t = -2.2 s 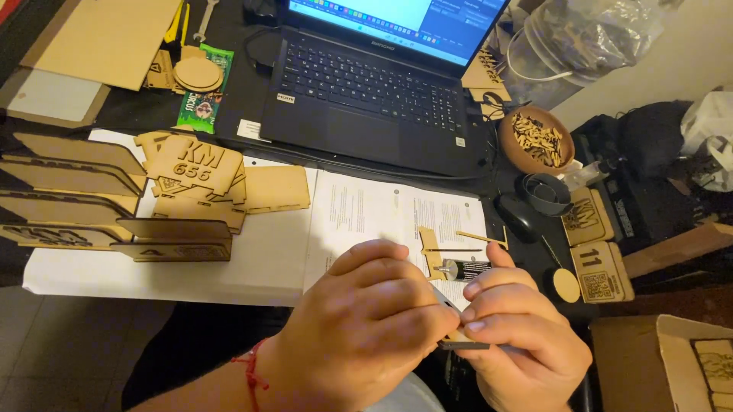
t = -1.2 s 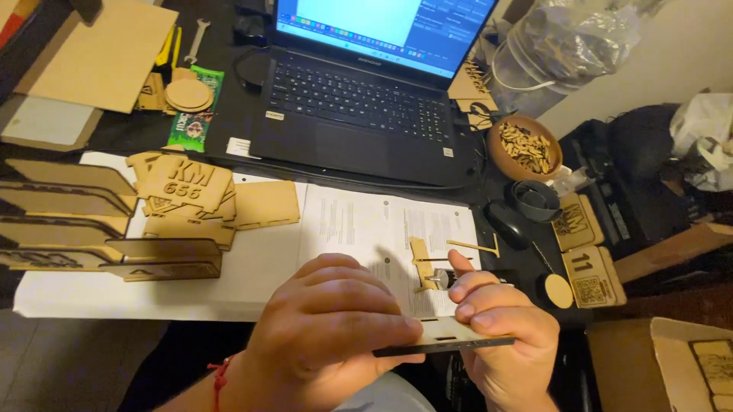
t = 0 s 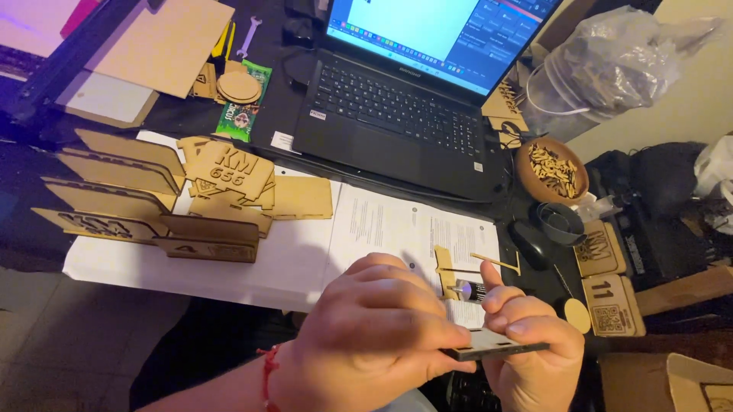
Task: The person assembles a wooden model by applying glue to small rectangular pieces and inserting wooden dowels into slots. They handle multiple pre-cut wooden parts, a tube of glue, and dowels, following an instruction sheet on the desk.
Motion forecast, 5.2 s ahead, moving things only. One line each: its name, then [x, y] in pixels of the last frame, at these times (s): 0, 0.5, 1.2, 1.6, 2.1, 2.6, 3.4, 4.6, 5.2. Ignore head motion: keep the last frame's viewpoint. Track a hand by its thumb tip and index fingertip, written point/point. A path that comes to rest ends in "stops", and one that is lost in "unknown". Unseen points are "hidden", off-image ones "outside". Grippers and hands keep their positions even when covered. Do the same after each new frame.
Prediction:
slotted wooden base strip: [490, 346] [484, 344] [445, 309] [427, 296] [383, 263] [381, 259] [384, 255] [402, 257] [402, 257]
KM 656 wooden plaque: [230, 171] [230, 171] [230, 171] [230, 171] [230, 171] [230, 171] [230, 171] [251, 178] [248, 176]
left hand: [475, 365]/[464, 347] [465, 352]/[454, 343] [445, 311]/[434, 303] [434, 298]/[416, 293] [357, 290]/[371, 266] [353, 276]/[352, 274] [365, 264]/[368, 254] [242, 195]/[244, 166] [236, 193]/[261, 159]
right hand: [514, 351]/[512, 340] [505, 349]/[507, 340] [466, 310]/[436, 266] [446, 319]/[413, 290] [396, 265]/[403, 230] [422, 272]/[412, 263] [397, 280]/[389, 258] [452, 365]/[433, 336] [453, 378]/[446, 344]

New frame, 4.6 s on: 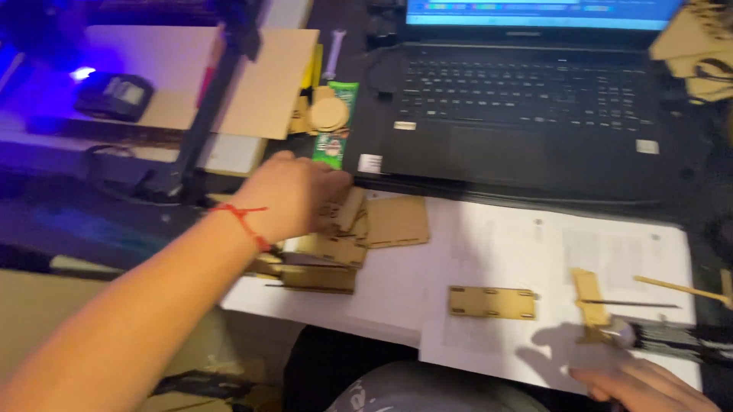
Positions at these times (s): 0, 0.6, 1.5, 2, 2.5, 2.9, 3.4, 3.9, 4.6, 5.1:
KM 656 wooden plaque: [340, 208] [335, 208] [526, 307] [573, 348] [441, 362] [458, 349] [481, 325] [492, 350] [527, 384] [541, 377]
thin wooden applicator stick: [629, 303] [629, 303] [629, 303] [629, 303] [629, 303] [629, 303] [629, 303] [628, 291] [615, 315] [621, 304]
left hand: [332, 228]/[330, 199] [324, 230]/[344, 190] [541, 299]/[549, 274] [563, 329]/[571, 323] [419, 378]/[431, 349] [411, 344]/[444, 339] [473, 320]/[466, 260] [486, 344]/[507, 319] [565, 333]/[556, 321] [581, 338]/[560, 321]
right hand: outside/[575, 374] outside/[594, 387] [531, 340]/[516, 327] [578, 383]/outside [671, 399]/[666, 371] [664, 368]/[648, 319] [679, 357]/[662, 314] [637, 301]/[640, 301] [643, 307]/[622, 308] [641, 294]/[643, 308]

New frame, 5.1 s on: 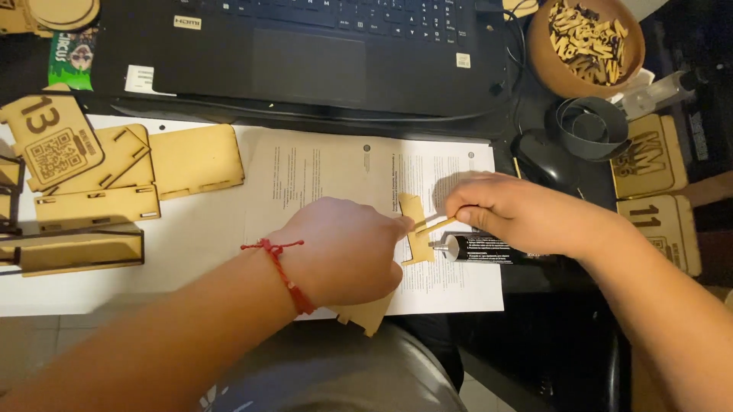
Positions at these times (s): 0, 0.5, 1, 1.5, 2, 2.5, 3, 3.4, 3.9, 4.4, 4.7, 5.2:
KM 656 wooden plaque: [364, 311] [350, 259] [369, 302] [347, 367] outside outside outside outside outside outside outside outside
thin wooden applicator stick: [438, 224] [507, 224] [472, 284] [493, 330] outside outside outside outside outside outside outside outside
left hand: [395, 266]/[383, 251] [331, 219]/[347, 235] [337, 313]/[349, 273] [309, 379]/[325, 333] outside outside outside outside outside outside outside outside
right hand: [451, 212]/[454, 226] [536, 230]/[508, 243] [509, 313]/[493, 306] [530, 373]/[515, 346] outside outside outside outside outside outside outside outside

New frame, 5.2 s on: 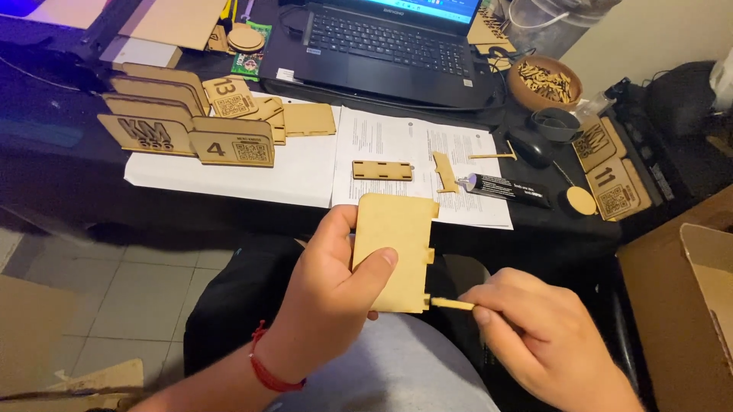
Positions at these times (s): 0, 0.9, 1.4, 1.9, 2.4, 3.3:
KM 656 wooden plaque: [394, 253] [392, 256] [387, 253] [393, 262] [393, 283] [358, 240]
thin wooden applicator stick: [454, 303] [464, 302] [425, 315] [415, 303] [432, 287] [478, 169]
left hand: [388, 253]/[386, 233] [384, 250]/[383, 230] [375, 242]/[383, 234] [389, 245]/[408, 278] [388, 268]/[411, 302] [339, 256]/[349, 277]
right hand: [479, 308]/[464, 308] [466, 310]/[456, 309] [436, 325]/[410, 334] [434, 307]/[409, 280] [439, 280]/[418, 288] [489, 179]/[480, 174]

